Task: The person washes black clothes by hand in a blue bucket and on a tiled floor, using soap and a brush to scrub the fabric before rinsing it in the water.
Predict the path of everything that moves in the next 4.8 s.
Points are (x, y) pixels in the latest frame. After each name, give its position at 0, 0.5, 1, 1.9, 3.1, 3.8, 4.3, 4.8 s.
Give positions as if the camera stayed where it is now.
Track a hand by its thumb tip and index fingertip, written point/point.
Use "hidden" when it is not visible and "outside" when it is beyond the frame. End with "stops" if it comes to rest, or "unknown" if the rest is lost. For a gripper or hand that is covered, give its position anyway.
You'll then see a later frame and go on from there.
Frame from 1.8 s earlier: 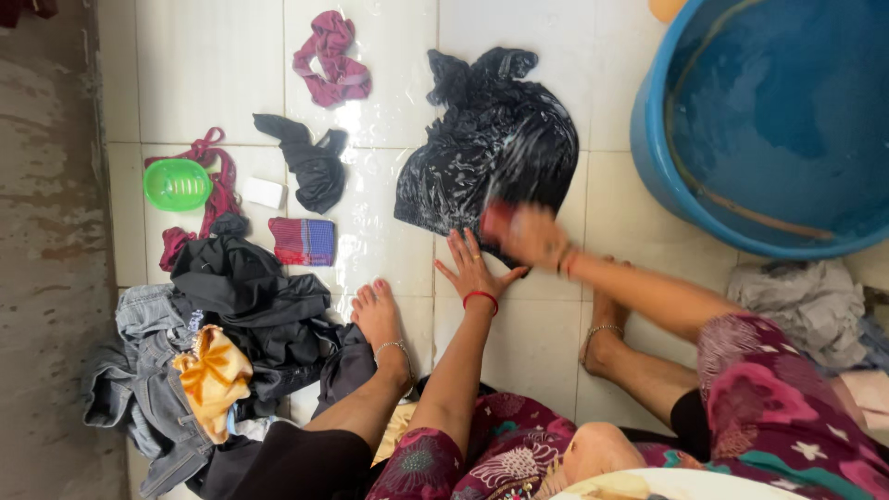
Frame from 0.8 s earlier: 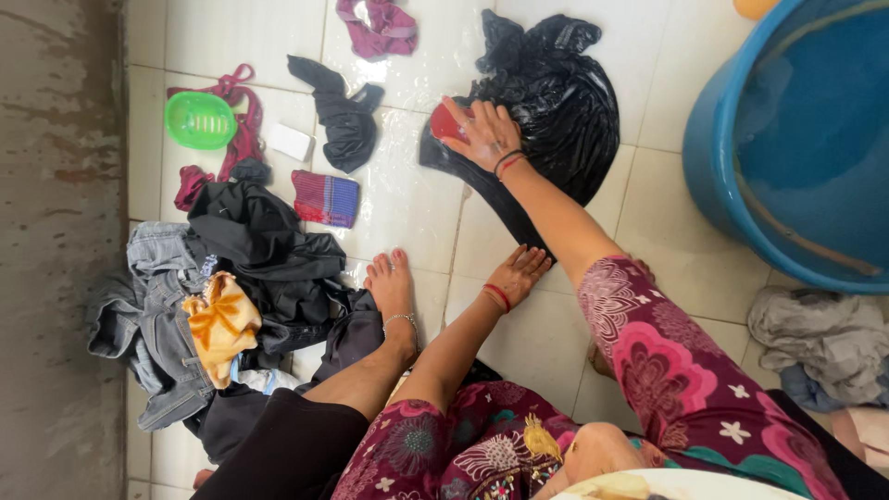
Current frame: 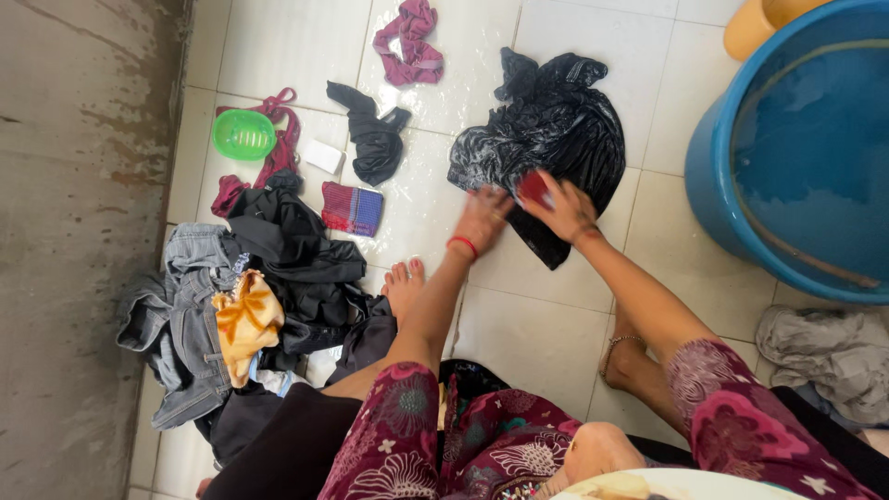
black trousers: (549, 139) (558, 165) (562, 160) (552, 167) (547, 209) (551, 202) stops
red scrub brush: (545, 193) (534, 254) (518, 260) (531, 109) (564, 231) (566, 165) (534, 153) (530, 121)
left hand: (500, 225)/(506, 205) (528, 295)/(536, 282) (528, 306)/(533, 295) (537, 289)/(544, 274) (554, 294)/(560, 278) (560, 315)/(582, 298) (564, 315)/(583, 297) (563, 314)/(590, 293)
right hand: (526, 208)/(542, 170) (520, 267)/(518, 225) (504, 261)/(506, 224) (507, 122)/(522, 87) (542, 255)/(559, 206) (536, 183)/(549, 148) (504, 167)/(518, 135) (506, 131)/(517, 110)

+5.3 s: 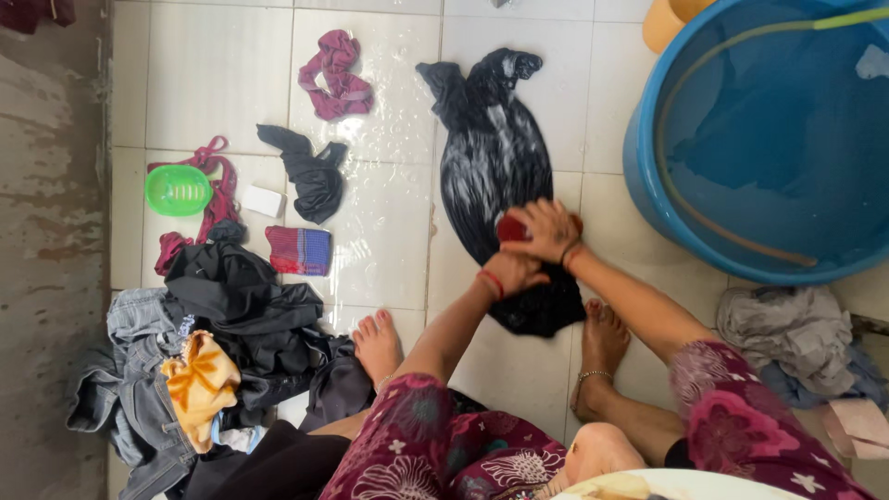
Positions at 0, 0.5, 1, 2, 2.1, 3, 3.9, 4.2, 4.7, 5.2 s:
black trousers: (500, 187) (495, 242) (485, 242) (502, 252) (505, 250) (488, 240) (491, 233) (487, 220) stops
red scrub brush: (531, 228) (489, 156) (452, 157) (506, 198) (509, 195) (508, 195) (506, 197) (506, 189) (502, 242) (492, 250)
left hand: (547, 280)/(533, 271) (541, 353)/(528, 339) (540, 353)/(529, 340) (474, 116)/(464, 125) (486, 105)/(465, 98) (415, 34)/(402, 29) (438, 106)/(430, 96) (507, 252)/(495, 235) (524, 303)/(522, 295) (526, 303)/(519, 300)
right hand: (506, 251)/(513, 214) (451, 170)/(472, 136) (418, 178)/(429, 140) (473, 215)/(492, 181) (475, 214)/(493, 180) (473, 214)/(490, 182) (473, 214)/(489, 184) (479, 203)/(491, 185) (476, 263)/(487, 225) (463, 279)/(467, 240)

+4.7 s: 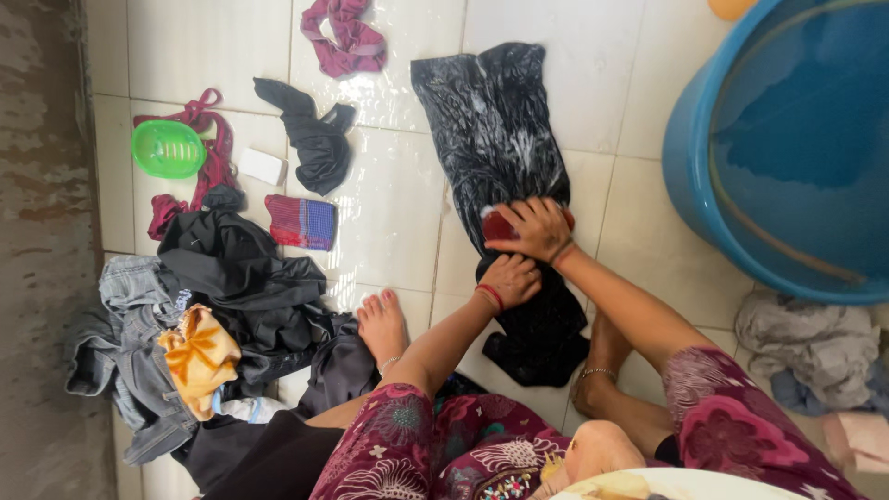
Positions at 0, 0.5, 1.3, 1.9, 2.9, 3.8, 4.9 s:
black trousers: (511, 194) (508, 198) (491, 210) (503, 217) (513, 251) (514, 243) (504, 242)
red scrub brush: (520, 222) (506, 230) (441, 89) (503, 94) (518, 222) (510, 126) (462, 98)
left hand: (537, 284)/(536, 276) (538, 285)/(531, 281) (535, 288)/(521, 284) (539, 305)/(520, 289) (541, 296)/(520, 297) stops
right hand: (489, 243)/(504, 202) (474, 259)/(482, 218) (407, 113)/(424, 71) (462, 104)/(492, 68) (484, 239)/(503, 201) (472, 150)/(490, 114) (424, 122)/(443, 78)

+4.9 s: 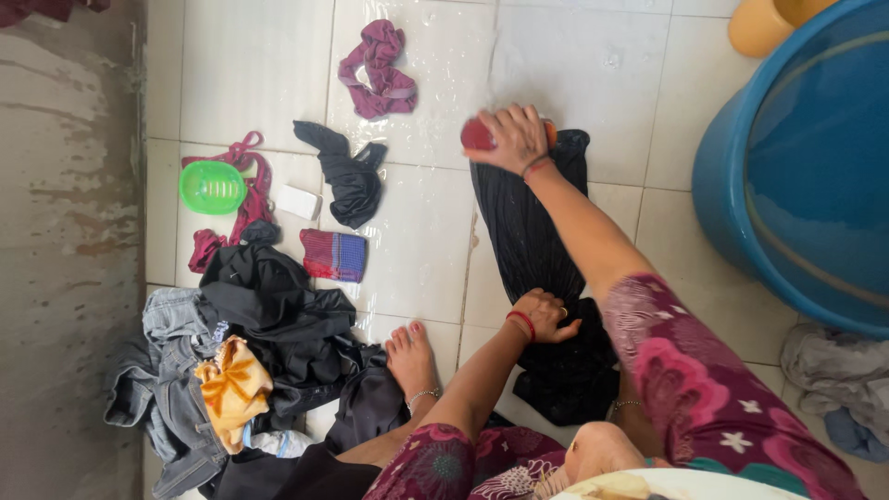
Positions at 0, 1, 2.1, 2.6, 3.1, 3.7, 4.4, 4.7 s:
black trousers: (539, 271) (549, 272) (553, 273) (551, 269) (567, 286) (580, 292) (581, 302) (591, 296)
red scrub brush: (503, 133) (521, 191) (423, 265) stops
left hand: (578, 325)/(554, 321) (580, 328)/(558, 323) (584, 326)/(563, 317) (579, 315)/(564, 306) (581, 217)/(569, 182) (621, 214)/(625, 182) (637, 260)/(634, 221) (640, 269)/(643, 225)
right hand: (463, 155)/(482, 113) (481, 213)/(494, 177) (429, 223)/(420, 183) (820, 139)/(818, 127) (782, 171)/(774, 154) (756, 188)/(742, 174) (773, 186)/(761, 174) (859, 173)/(818, 164)

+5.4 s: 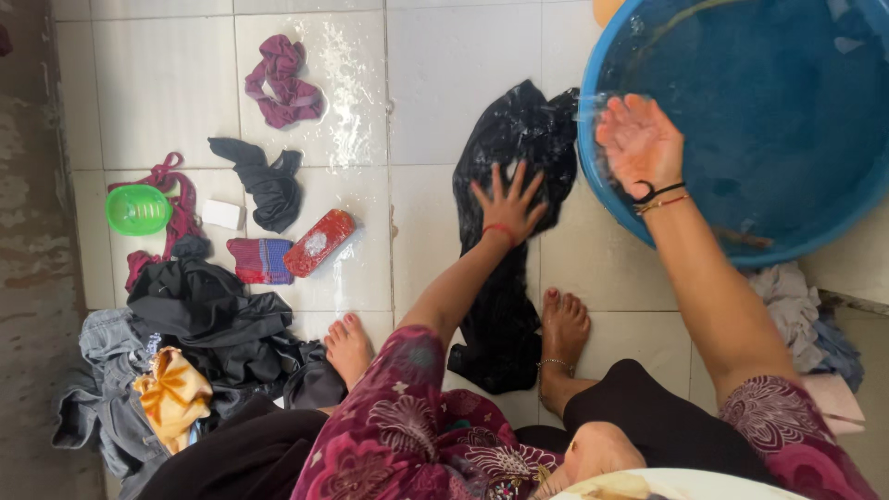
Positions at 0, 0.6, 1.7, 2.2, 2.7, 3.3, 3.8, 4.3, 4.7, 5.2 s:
black trousers: (507, 243) (509, 218) (517, 162) (516, 163) (523, 160) (527, 169) (528, 162) (505, 202) (503, 222) (502, 235)
left hand: (544, 208)/(540, 176) (535, 245)/(535, 215) (533, 189)/(539, 151) (544, 226)/(540, 190) (540, 227)/(539, 194) (515, 203)/(508, 185) (521, 205)/(508, 173) (503, 165)/(479, 144) (492, 202)/(475, 178) (508, 250)/(498, 229)
right hand: (647, 105)/(629, 105) (653, 113)/(635, 110) (656, 103)/(642, 105) (639, 110)/(620, 112) (667, 105)/(647, 108) (515, 255)/(543, 194) (531, 213)/(538, 194) (520, 167)/(536, 140) (507, 204)/(516, 167) (498, 268)/(506, 229)

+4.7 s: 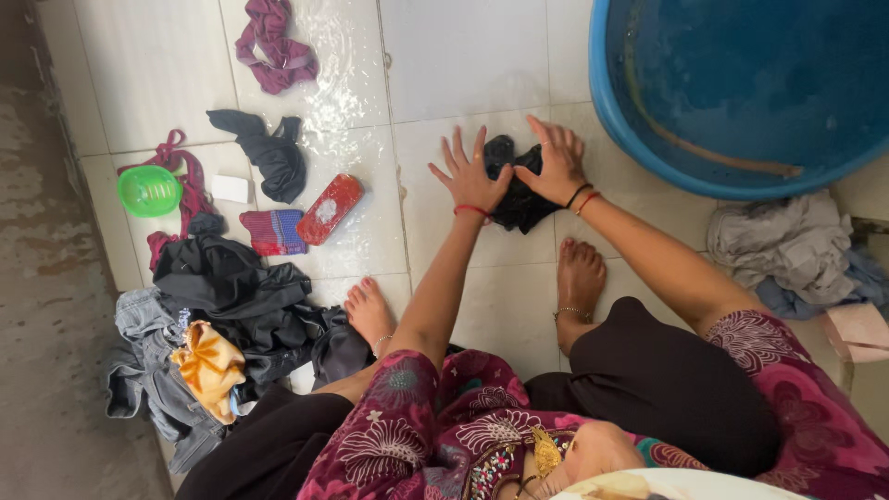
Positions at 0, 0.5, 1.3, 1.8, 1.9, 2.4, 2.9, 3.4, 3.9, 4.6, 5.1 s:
black trousers: (517, 187) (517, 200) (516, 178) (726, 54) (727, 42) (721, 41) (779, 28) (784, 15) (757, 3) (766, 22) (734, 37)
left hand: (504, 167)/(483, 140) (524, 217)/(512, 195) (515, 126)/(510, 135) (668, 25)/outside (676, 42)/(674, 27) (665, 70)/(681, 50) (705, 40)/(709, 21) (691, 36)/(719, 5) (672, 58)/(703, 27) (666, 50)/(692, 54) (628, 76)/(686, 25)
right hand: (521, 168)/(528, 125) (515, 235)/(522, 195) (508, 201)/(540, 145) (798, 53)/(831, 24) (765, 71)/(770, 56) (748, 68)/(770, 47) (690, 69)/(744, 31) (850, 7)/outside (746, 96)/(742, 77) (818, 79)/(798, 76) (768, 135)/(765, 65)

